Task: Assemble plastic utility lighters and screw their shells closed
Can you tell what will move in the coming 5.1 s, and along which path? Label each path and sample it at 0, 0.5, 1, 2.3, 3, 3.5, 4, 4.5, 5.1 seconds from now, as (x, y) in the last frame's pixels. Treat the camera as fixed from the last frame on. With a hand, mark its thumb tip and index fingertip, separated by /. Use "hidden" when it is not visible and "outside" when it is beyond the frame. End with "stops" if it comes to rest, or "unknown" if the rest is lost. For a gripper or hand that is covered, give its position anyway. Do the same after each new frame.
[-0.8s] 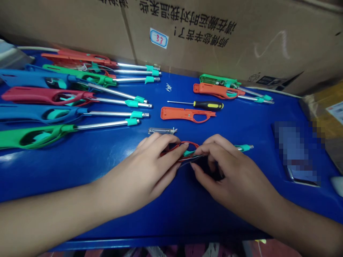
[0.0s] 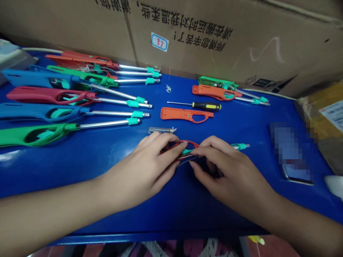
right hand: (195, 163)/(190, 160) (196, 163)/(189, 158) (195, 162)/(190, 157) (200, 157)/(194, 157) (212, 147)/(204, 145) (209, 147)/(199, 143) (211, 149)/(202, 151) (214, 150)/(201, 153) (216, 153)/(207, 159)

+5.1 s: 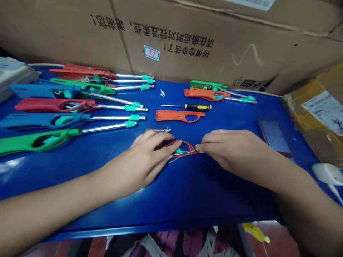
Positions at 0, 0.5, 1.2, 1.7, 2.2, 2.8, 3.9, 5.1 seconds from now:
left hand: (170, 156)/(184, 145) (169, 156)/(184, 145) (171, 160)/(185, 145) (166, 163)/(170, 152) (166, 163)/(170, 153) (163, 159)/(169, 150) (159, 159)/(176, 153) (163, 162)/(174, 154)
right hand: (208, 149)/(201, 155) (209, 146)/(199, 151) (199, 154)/(202, 157) (188, 174)/(179, 148) (185, 175)/(176, 148) (184, 166)/(175, 145) (191, 160)/(183, 152) (192, 160)/(186, 154)

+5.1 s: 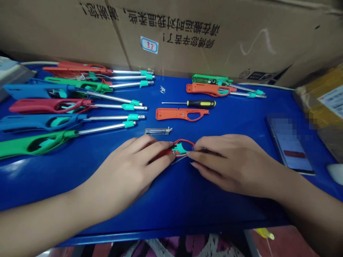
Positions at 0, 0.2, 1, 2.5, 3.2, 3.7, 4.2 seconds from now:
right hand: (196, 163)/(188, 156) (195, 164)/(188, 158) (194, 164)/(189, 158) (203, 149)/(196, 152) (195, 160)/(186, 157) (192, 155)/(190, 154) (197, 154)/(189, 154)

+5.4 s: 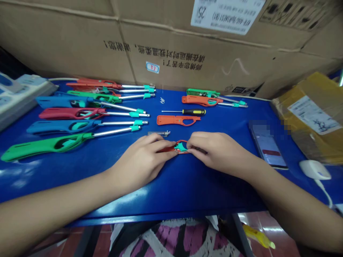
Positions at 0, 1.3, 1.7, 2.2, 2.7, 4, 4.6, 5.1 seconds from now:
small clear gas tank: (159, 133) (161, 133) (168, 144) (169, 145) (168, 147) stops
left hand: (171, 157)/(182, 153) (159, 137)/(162, 135) (170, 152)/(175, 141) (167, 151)/(176, 144) (168, 151)/(177, 144) (167, 153)/(178, 146) stops
right hand: (191, 149)/(191, 152) (189, 152)/(186, 146) (187, 149)/(185, 149) (187, 146)/(186, 147) (185, 147)/(183, 150) (184, 149)/(180, 151) stops

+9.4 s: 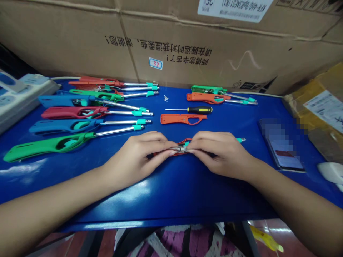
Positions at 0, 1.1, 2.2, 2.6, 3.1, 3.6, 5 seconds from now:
small clear gas tank: (174, 149) (174, 150) (175, 150) (167, 151) (166, 151) (165, 151) (171, 145)
left hand: (173, 152)/(183, 149) (173, 155)/(182, 150) (174, 155)/(182, 147) (167, 155)/(173, 149) (170, 152)/(174, 150) (171, 152)/(174, 150) (174, 160)/(188, 150)
right hand: (193, 150)/(187, 154) (193, 151)/(186, 154) (191, 151)/(186, 151) (190, 154)/(183, 142) (189, 150)/(183, 143) (189, 153)/(183, 144) (200, 147)/(189, 141)

